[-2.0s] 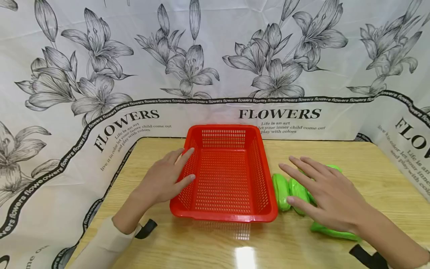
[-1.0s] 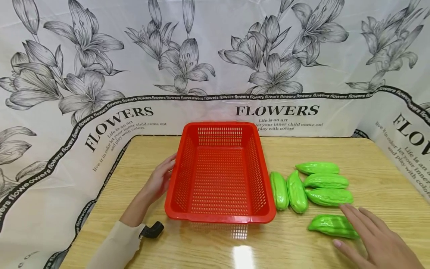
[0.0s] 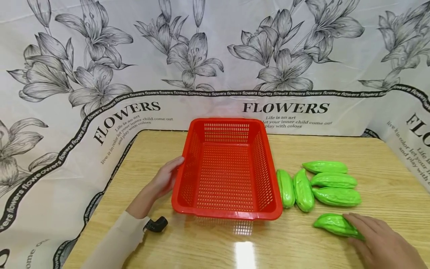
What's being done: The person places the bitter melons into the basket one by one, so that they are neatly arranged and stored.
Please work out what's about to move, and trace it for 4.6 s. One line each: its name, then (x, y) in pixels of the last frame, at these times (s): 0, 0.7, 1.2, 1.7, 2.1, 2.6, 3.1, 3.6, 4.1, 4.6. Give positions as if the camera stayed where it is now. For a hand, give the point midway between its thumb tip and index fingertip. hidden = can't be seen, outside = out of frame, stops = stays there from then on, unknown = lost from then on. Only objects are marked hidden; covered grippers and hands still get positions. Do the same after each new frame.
green bitter melon: (339, 225) (334, 215) (317, 190) (284, 168) (264, 140) (249, 128) (232, 128) (223, 130) (217, 133) (220, 138)
right hand: (350, 228) (349, 216) (330, 189) (298, 167) (278, 141) (262, 131) (247, 129) (236, 130) (228, 132) (230, 135)

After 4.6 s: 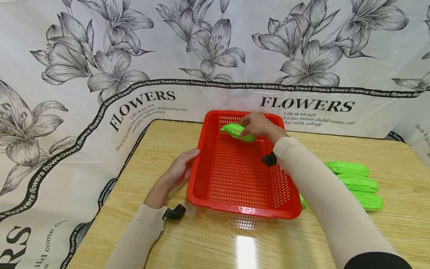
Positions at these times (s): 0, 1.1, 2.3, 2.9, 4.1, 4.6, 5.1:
green bitter melon: (238, 132) (240, 137) (242, 142) stops
right hand: (246, 130) (251, 135) (257, 118) (281, 119) (375, 187) (359, 197) (359, 200)

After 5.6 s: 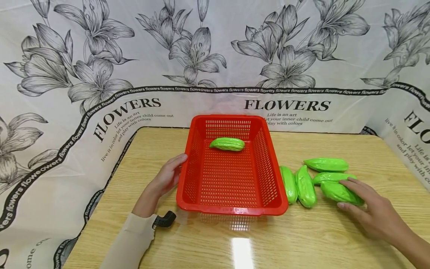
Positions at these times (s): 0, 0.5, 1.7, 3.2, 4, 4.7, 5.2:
green bitter melon: (341, 193) (336, 180) (267, 149) (225, 136) (224, 147) (224, 151) (226, 150)
right hand: (344, 190) (340, 178) (271, 150) (230, 138) (231, 149) stops

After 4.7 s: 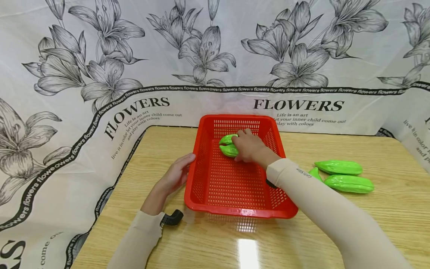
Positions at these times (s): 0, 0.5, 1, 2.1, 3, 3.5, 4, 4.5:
green bitter melon: (349, 184) (349, 184) (349, 184) (349, 184) (349, 184) (343, 183) (342, 186) (340, 188)
right hand: (240, 152) (241, 151) (244, 127) (348, 122) (353, 183) (356, 186) (355, 188) (353, 189)

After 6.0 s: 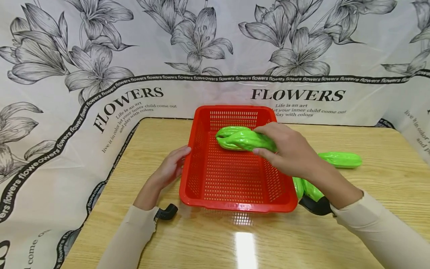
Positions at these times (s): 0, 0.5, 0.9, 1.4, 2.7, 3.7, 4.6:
green bitter melon: (251, 140) (242, 147) (235, 144) (232, 150) (234, 158) stops
right hand: (260, 142) (251, 148) (245, 147) (243, 153) (242, 154) (247, 167) (321, 159)

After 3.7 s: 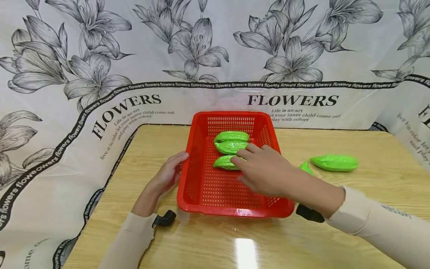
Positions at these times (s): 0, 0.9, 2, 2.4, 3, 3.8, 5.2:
green bitter melon: (335, 163) (335, 163) (334, 167) (335, 169) (331, 163) (313, 150) (258, 154)
right hand: (244, 171) (316, 163) (343, 168) (346, 170) (341, 163) (321, 150) (270, 154)

